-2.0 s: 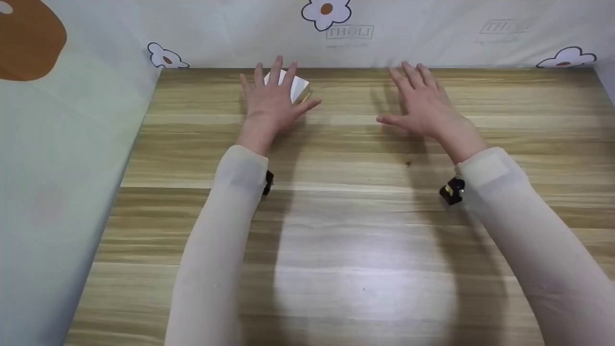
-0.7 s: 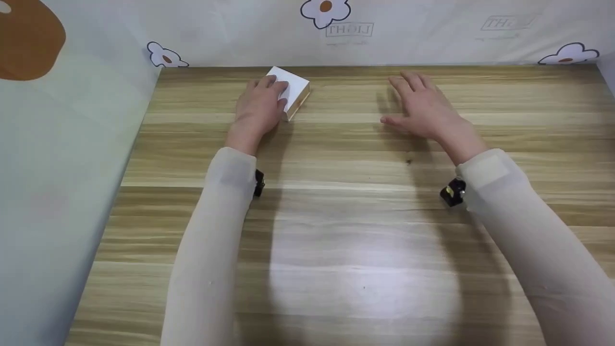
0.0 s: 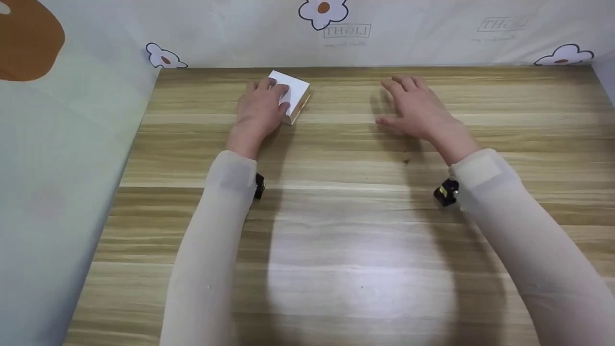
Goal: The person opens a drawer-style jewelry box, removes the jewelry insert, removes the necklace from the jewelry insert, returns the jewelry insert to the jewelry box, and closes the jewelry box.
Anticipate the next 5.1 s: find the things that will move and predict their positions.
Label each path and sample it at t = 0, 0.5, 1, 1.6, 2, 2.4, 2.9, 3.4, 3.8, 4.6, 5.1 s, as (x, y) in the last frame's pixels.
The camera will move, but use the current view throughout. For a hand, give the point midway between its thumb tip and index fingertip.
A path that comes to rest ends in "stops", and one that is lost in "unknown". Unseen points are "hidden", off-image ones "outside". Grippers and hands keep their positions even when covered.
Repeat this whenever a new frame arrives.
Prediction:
white jewelry box sleeve: (284, 95) (290, 98) (295, 99) (303, 103) (309, 107) (316, 111) stops
brown cardboard jewelry box drawer: (301, 105) (307, 108) (312, 109) (322, 112) (329, 114) (336, 116) stops
left hand: (284, 97) (289, 99) (293, 102) (302, 105) (308, 108) (312, 113) (315, 115) stops
right hand: (376, 102) (374, 107) (370, 110) (358, 114) (350, 113) (343, 114) (337, 115) (337, 117) (340, 118) stops

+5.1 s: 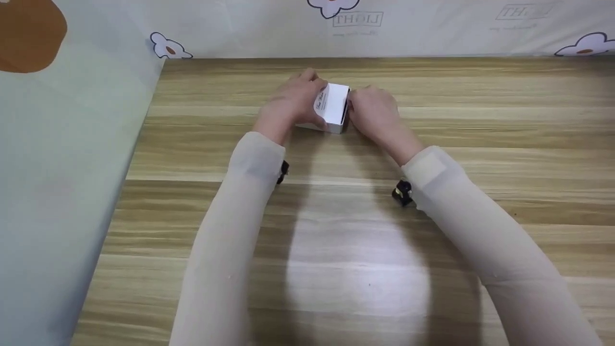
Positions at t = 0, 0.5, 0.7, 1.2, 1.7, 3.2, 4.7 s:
brown cardboard jewelry box drawer: (346, 111) (346, 110) (347, 110) (349, 110) (350, 111) (354, 112) (358, 113)
right hand: (351, 109) (354, 109) (355, 110) (361, 112) (364, 113) (373, 113) (380, 117)

